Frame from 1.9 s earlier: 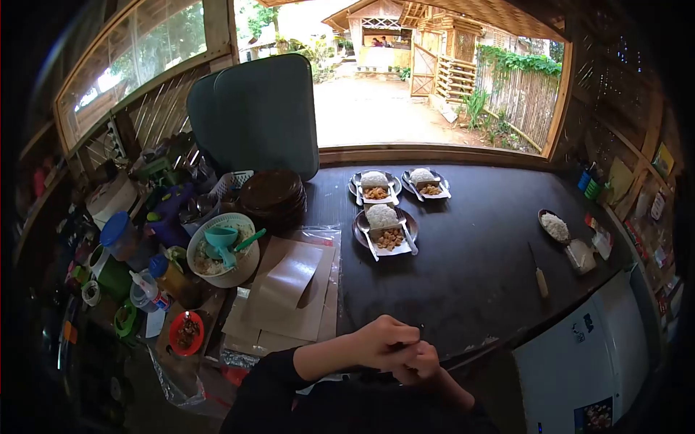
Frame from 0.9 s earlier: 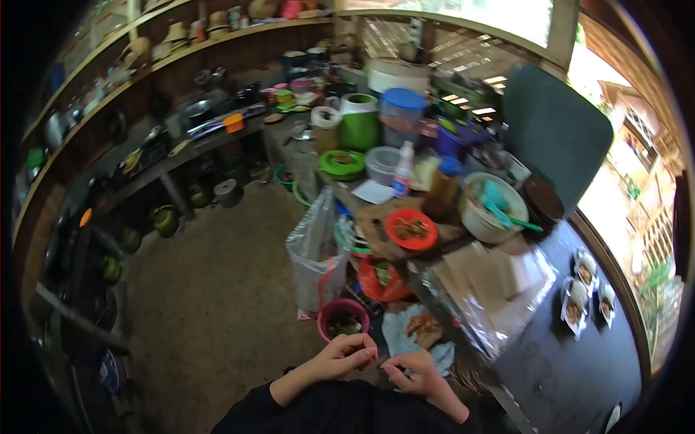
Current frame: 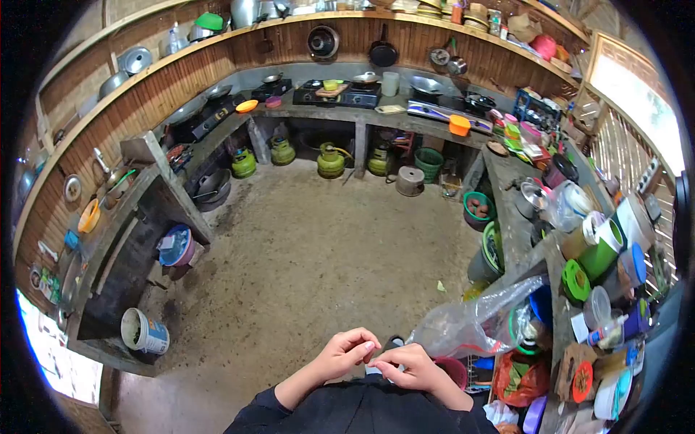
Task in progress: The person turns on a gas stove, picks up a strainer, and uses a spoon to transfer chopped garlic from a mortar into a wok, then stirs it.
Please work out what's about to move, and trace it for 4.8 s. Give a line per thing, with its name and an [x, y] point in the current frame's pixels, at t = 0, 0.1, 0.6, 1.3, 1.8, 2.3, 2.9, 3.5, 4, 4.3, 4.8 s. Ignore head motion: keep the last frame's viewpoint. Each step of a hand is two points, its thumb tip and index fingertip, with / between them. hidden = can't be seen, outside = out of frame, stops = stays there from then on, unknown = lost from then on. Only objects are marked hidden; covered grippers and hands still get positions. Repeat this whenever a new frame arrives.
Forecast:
left hand: [371, 345]/[377, 347] [380, 326]/[386, 330] [473, 210]/[475, 214] [449, 121]/[452, 122] [459, 109]/[461, 111] [478, 102]/[479, 105] [471, 90]/[472, 92] [472, 102]/[473, 103] [463, 123]/[463, 125] [462, 124]/[461, 127] [468, 98]/[471, 100]
right hand: [378, 368]/[374, 367] [386, 346]/[381, 344] [473, 221]/[471, 220] [455, 129]/[452, 127] [462, 112]/[460, 110] [479, 103]/[477, 103] [471, 91]/[469, 91] [478, 122]/[478, 126] [476, 129]/[477, 132] [475, 131]/[475, 135] [473, 134]/[475, 137]

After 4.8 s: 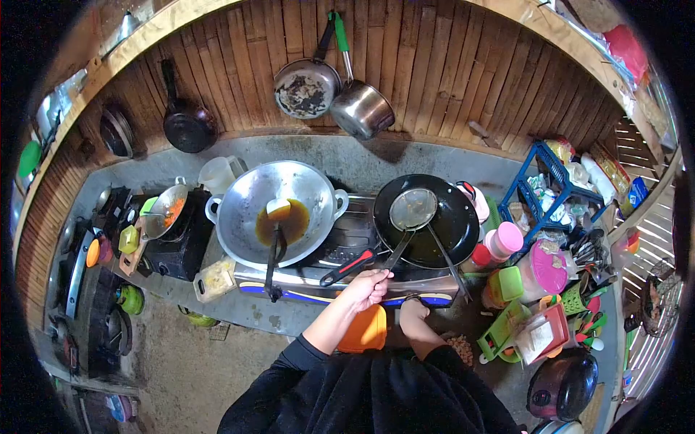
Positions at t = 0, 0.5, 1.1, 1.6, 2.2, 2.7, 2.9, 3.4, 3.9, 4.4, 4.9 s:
metal mesh strainer: [413, 213] [407, 203] [403, 211] [406, 226] [529, 267] [517, 324] [508, 325] stops
left hand: [385, 268]/[394, 275] [381, 276]/[385, 283] [369, 295]/[372, 304] [366, 312]/[369, 320] [435, 368]/[427, 377] [422, 357]/[411, 366] [417, 353]/[409, 363] [413, 349]/[410, 357] [383, 318]/[378, 329] [415, 315]/[416, 315] [420, 301]/[421, 309]
right hand: [407, 305]/[410, 306] [408, 309]/[418, 307] [410, 307]/[421, 301] [413, 308]/[416, 307] [467, 343]/[456, 332] [489, 366]/[479, 368] [480, 364]/[471, 367] [476, 369]/[470, 371] [466, 330]/[458, 329] [411, 326]/[405, 332] [426, 341]/[420, 348]

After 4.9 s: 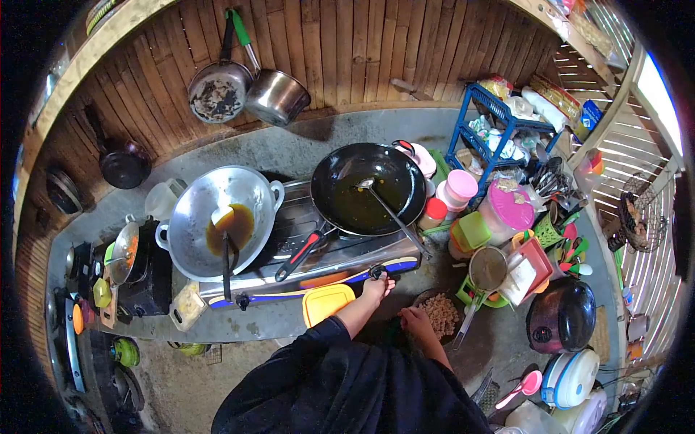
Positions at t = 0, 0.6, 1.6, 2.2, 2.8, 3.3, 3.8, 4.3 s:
left hand: [385, 270]/[389, 277] [387, 272]/[385, 284] [386, 274]/[379, 284] [347, 308]/[342, 306] stops
right hand: [402, 309]/[398, 317] [403, 309]/[399, 315] [414, 310]/[414, 310] [426, 321]/[439, 307] [431, 320]/[438, 307] [439, 312]/[446, 306] stops

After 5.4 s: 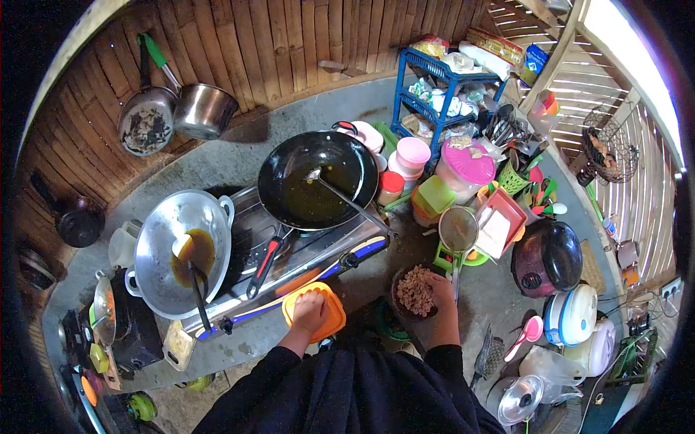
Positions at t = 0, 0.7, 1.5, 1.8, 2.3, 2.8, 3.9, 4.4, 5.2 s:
handful of chopped garlic: hidden hidden hidden hidden hidden [433, 284] [330, 188] [310, 211] [312, 208]
right hand: [425, 277]/[424, 275] [424, 278]/[423, 276] [428, 279]/[427, 276] [429, 277]/[427, 275] [432, 276]/[428, 275] [432, 276]/[429, 275] [328, 189]/[327, 186] [309, 201]/[306, 202] [403, 303]/[404, 290]

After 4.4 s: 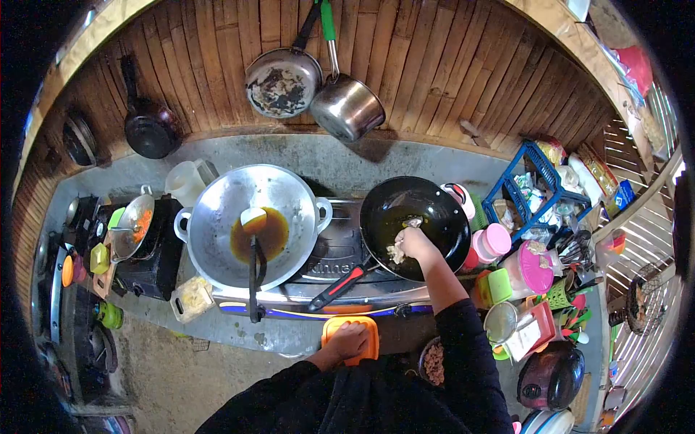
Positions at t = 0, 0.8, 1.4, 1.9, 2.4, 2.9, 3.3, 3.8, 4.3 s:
right hand: [400, 245]/[396, 243] [428, 366]/[435, 356] [435, 367]/[446, 351] [441, 367]/[447, 354] [441, 364]/[446, 358] [436, 369]/[444, 357] [440, 365]/[446, 361] [442, 363]/[447, 357] [445, 358]/[448, 354]

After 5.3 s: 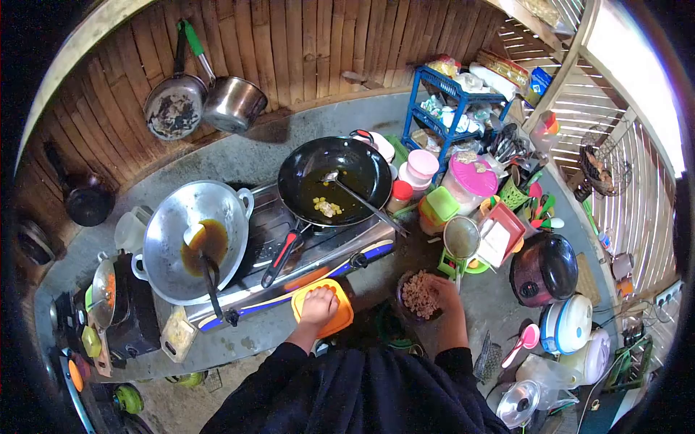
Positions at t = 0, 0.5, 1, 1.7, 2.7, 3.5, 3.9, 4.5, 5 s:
long metal spoon: [365, 203] [365, 203] [365, 203] [353, 201] [391, 217] [370, 197] [398, 217] [388, 214] [355, 191]
handful of chopped garlic: [431, 285] [381, 202] [330, 209] [327, 209] hidden hidden hidden hidden hidden
right hand: [430, 281]/[428, 278] [384, 193]/[379, 192] [334, 205]/[327, 202] [373, 230]/[371, 211] [431, 234]/[422, 221] [398, 219]/[392, 205] [433, 236]/[427, 223] [423, 235]/[418, 222] [382, 214]/[377, 202]

